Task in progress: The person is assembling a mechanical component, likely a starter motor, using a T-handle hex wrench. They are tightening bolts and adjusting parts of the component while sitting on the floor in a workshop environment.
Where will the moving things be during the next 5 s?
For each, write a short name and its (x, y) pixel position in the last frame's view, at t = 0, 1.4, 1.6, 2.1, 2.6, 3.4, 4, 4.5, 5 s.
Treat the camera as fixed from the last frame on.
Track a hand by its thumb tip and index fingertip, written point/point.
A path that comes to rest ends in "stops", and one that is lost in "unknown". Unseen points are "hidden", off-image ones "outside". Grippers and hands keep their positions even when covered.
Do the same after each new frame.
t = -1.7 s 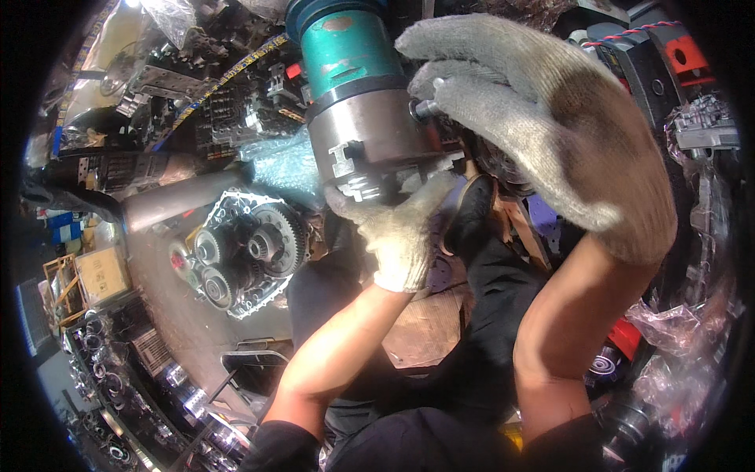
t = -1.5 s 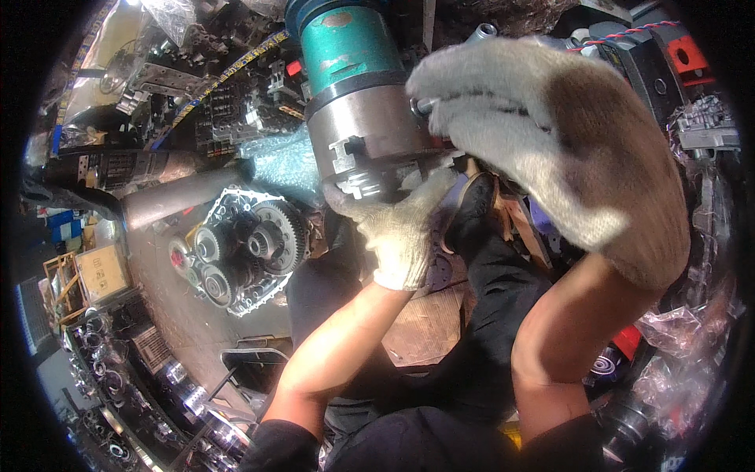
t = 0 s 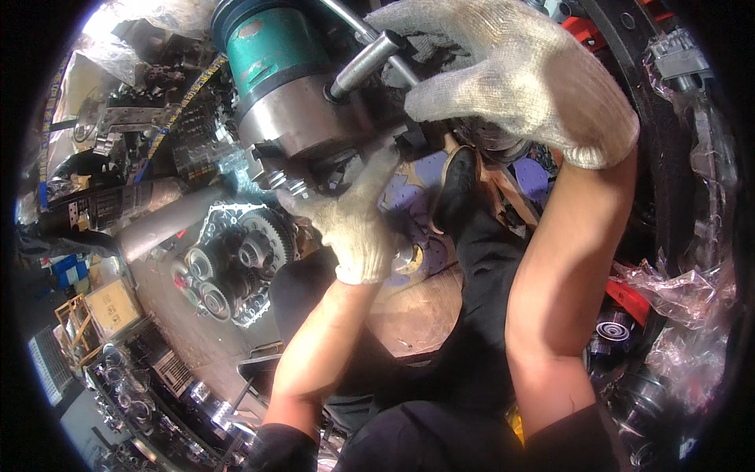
steel chuck key shaft: (363, 65) (347, 84) (358, 71) (361, 72) (363, 66) (363, 66) (363, 66) (356, 80) (351, 79)
thin steel handle rod: (375, 39) (376, 63) (379, 49) (338, 37) (392, 78) (450, 170) hidden hidden hidden
left hand: (372, 190)/(384, 155) (303, 177)/(310, 122) (296, 172)/(310, 121) (275, 169)/(302, 122) (270, 171)/(302, 122) (260, 175)/(296, 120) (258, 187)/(301, 127) (271, 176)/(286, 129) (270, 179)/(289, 129)
right hand: (413, 117)/(386, 25) (355, 16)/outside (430, 104)/(373, 61) (446, 62)/(364, 24) (392, 89)/(380, 80) (396, 111)/(393, 137) (403, 143)/(397, 158) (390, 45)/(442, 87) (367, 29)/(407, 43)

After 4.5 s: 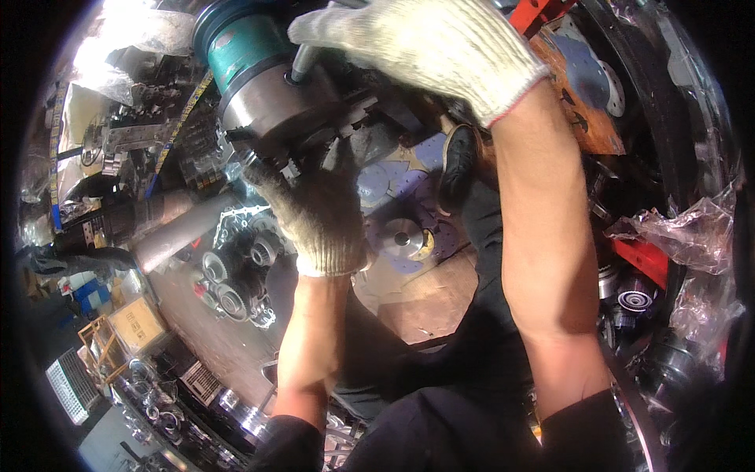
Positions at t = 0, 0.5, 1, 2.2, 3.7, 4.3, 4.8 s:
steel three-jaw lathe chuck: (281, 109) (280, 110) (281, 110) (351, 64) (346, 67) (329, 85) (282, 115)
steel chuck key shaft: (306, 60) (304, 61) (303, 63) (348, 31) (369, 18) (309, 55) (309, 55)
left hand: (256, 163)/(270, 121) (255, 165)/(273, 122) (252, 164)/(273, 121) (410, 122)/(398, 95) (405, 128)/(390, 91) (377, 124)/(323, 115) (264, 182)/(285, 125)
right hand: (322, 22)/(384, 49) (302, 15)/(346, 20) (342, 23)/(358, 38) outside outside/(436, 6) (404, 50)/(405, 41) (379, 104)/(374, 110)

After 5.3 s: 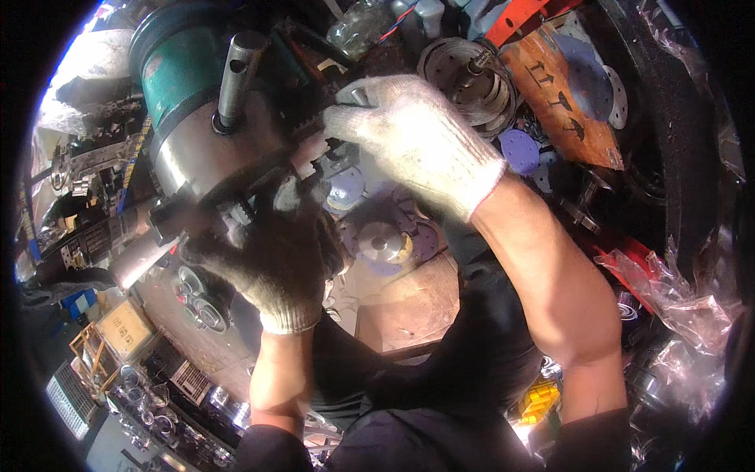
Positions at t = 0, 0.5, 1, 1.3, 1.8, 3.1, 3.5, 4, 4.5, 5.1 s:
steel three-jaw lathe chuck: (222, 159) (221, 151) (232, 137) (218, 154) stops
steel chuck key shaft: (237, 80) (237, 80) (237, 80) (237, 80) (233, 103) (220, 114) (233, 105) (224, 116) (232, 98) (233, 88)
thin steel handle rod: (361, 98) (343, 90) hidden hidden hidden hidden hidden hidden hidden hidden
left hand: (178, 256)/(239, 167) (180, 241)/(225, 157) (240, 209)/(248, 154) (195, 222)/(227, 157) (179, 245)/(247, 166) (171, 253)/(230, 163) stops
right hand: (345, 137)/(337, 134) (325, 128)/(330, 121) (334, 112)/(331, 101) (316, 103)/(316, 83) (260, 66)/(308, 68) (282, 116)/(264, 162) (233, 82)/(256, 87) (267, 55)/(289, 67) (221, 63)/(241, 67) (261, 38)/(278, 53)

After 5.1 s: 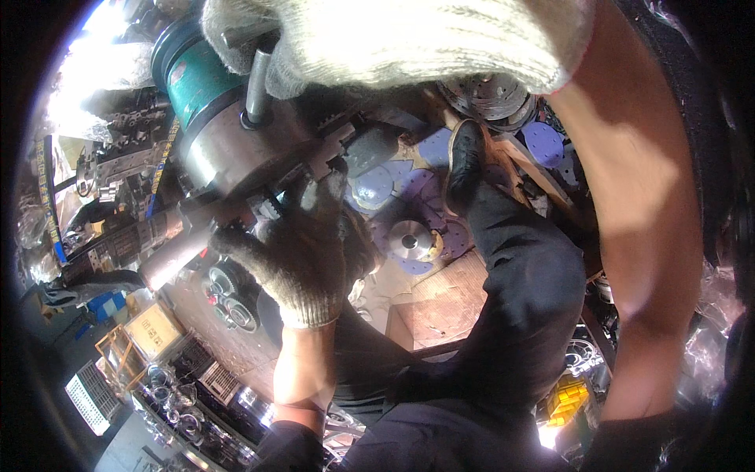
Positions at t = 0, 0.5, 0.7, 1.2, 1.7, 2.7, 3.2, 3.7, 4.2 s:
steel three-jaw lathe chuck: (247, 147) (247, 147) (249, 147) (255, 147) (284, 135) (334, 100) (310, 123) (344, 131) (292, 150)
steel chuck key shaft: (257, 86) (251, 112) (249, 114) (258, 83) (266, 87) stops
left hand: (200, 243)/(257, 161) (205, 243)/(255, 162) (206, 245)/(265, 160) (234, 221)/(264, 161) (280, 195)/(270, 179) (312, 182)/(293, 147) (344, 184)/(278, 175) (317, 198)/(282, 188) (338, 195)/(285, 170)
right hand: (280, 40)/(296, 53) (275, 40)/(292, 53) (260, 44)/(276, 55) (277, 80)/(290, 44) (371, 108)/(380, 98) (447, 124)/(416, 105) (419, 123)/(379, 113) (439, 138)/(414, 119) (415, 18)/outside

